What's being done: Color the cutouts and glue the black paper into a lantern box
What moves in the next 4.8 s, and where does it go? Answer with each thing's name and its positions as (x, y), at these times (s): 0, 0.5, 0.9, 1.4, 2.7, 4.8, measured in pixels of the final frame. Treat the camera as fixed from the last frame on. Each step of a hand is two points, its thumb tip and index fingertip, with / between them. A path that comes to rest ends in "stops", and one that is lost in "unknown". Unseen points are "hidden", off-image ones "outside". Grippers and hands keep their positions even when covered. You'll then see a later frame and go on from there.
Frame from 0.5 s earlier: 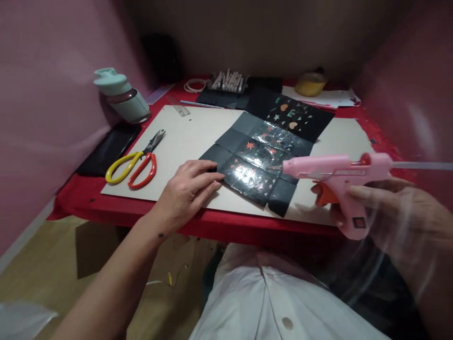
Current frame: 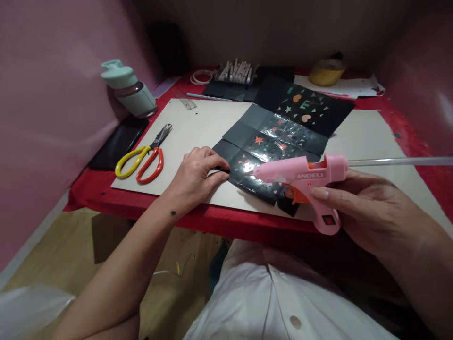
pink hot glue gun: (309, 179) (276, 175) (271, 171) stops
right hand: (305, 189)/(297, 188) (272, 187)/(265, 183) (264, 180)/(265, 189) (263, 181)/(263, 183) (259, 184)/(265, 193) (262, 185)/(264, 184)

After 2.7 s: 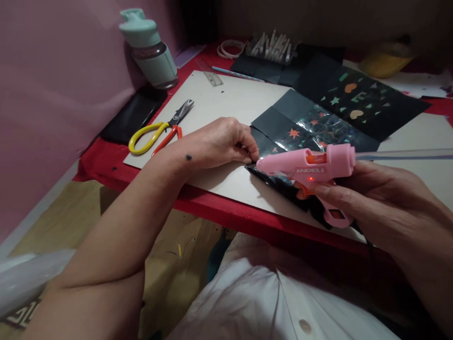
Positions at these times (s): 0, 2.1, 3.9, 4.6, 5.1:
pink hot glue gun: (314, 170) (315, 172) (331, 184) (336, 190) (339, 191)
right hand: (308, 186)/(307, 197) (309, 188)/(306, 185) (323, 201)/(317, 194) (326, 212)/(318, 199) (332, 209)/(326, 201)

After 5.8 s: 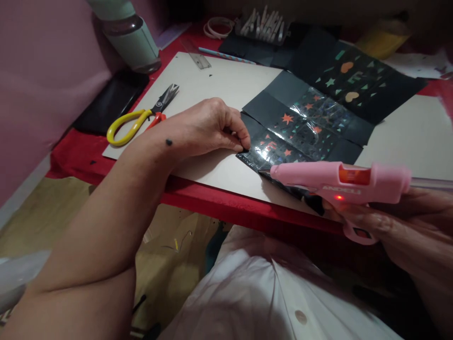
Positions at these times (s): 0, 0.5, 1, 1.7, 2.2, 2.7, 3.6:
pink hot glue gun: (346, 186) (344, 185) (357, 194) (366, 201) (373, 204) (368, 203) (386, 211)
right hand: (336, 210)/(335, 200) (335, 204)/(332, 196) (347, 213)/(350, 202) (358, 223)/(357, 212) (358, 225)/(362, 215) (357, 226)/(354, 216) (373, 235)/(380, 225)

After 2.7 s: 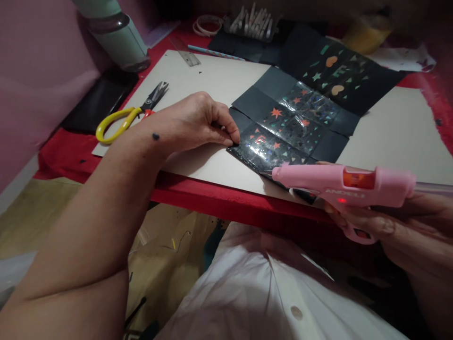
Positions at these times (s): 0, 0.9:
pink hot glue gun: (349, 189) (365, 196)
right hand: (339, 211)/(336, 202) (354, 219)/(361, 210)

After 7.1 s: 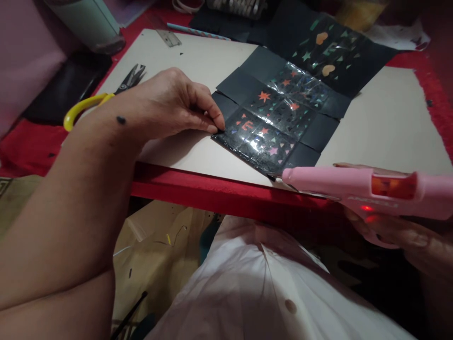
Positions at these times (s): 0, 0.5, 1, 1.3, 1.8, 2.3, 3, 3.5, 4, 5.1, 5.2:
black paper lantern sheet with colored cutouts: (292, 94) (288, 96) (287, 93) (281, 96) (286, 88) (287, 94) (289, 104) (289, 116) (274, 118) (235, 134) (235, 134)
pink hot glue gun: hidden hidden hidden (441, 68) (452, 70) outside stops
left hand: (218, 130)/(221, 128) (218, 130)/(220, 128) (215, 123)/(218, 131) (214, 124)/(217, 132) (210, 127)/(221, 127) (210, 128)/(222, 123) (207, 110)/(210, 118) (229, 52)/(231, 63) (237, 36)/(234, 48) (188, 52)/(184, 60) (189, 51)/(185, 60)

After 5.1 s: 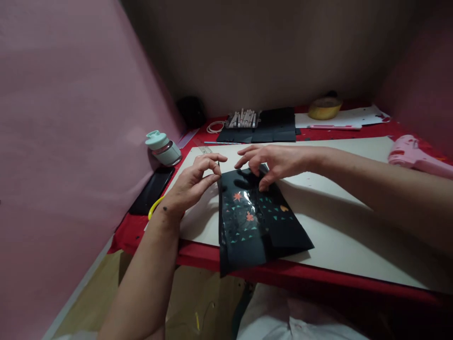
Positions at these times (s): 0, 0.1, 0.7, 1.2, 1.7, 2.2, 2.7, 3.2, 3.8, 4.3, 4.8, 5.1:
black paper lantern sheet with colored cutouts: (255, 215) (254, 216) (243, 222) (228, 212) (225, 211) (225, 207) (228, 196) (241, 198) (252, 201) (253, 202) stops
left hand: (222, 176)/(220, 179) (223, 176)/(221, 179) (229, 180)/(229, 183) (207, 188)/(205, 163) unknown
right hand: (260, 192)/(262, 181) (258, 188)/(263, 177) (251, 204)/(255, 196) (248, 204)/(253, 193) (247, 206)/(251, 193) (246, 205)/(252, 193) (250, 197)/(255, 188) (267, 188)/(267, 178) (271, 182)/(267, 180) (272, 181)/(269, 181) stops

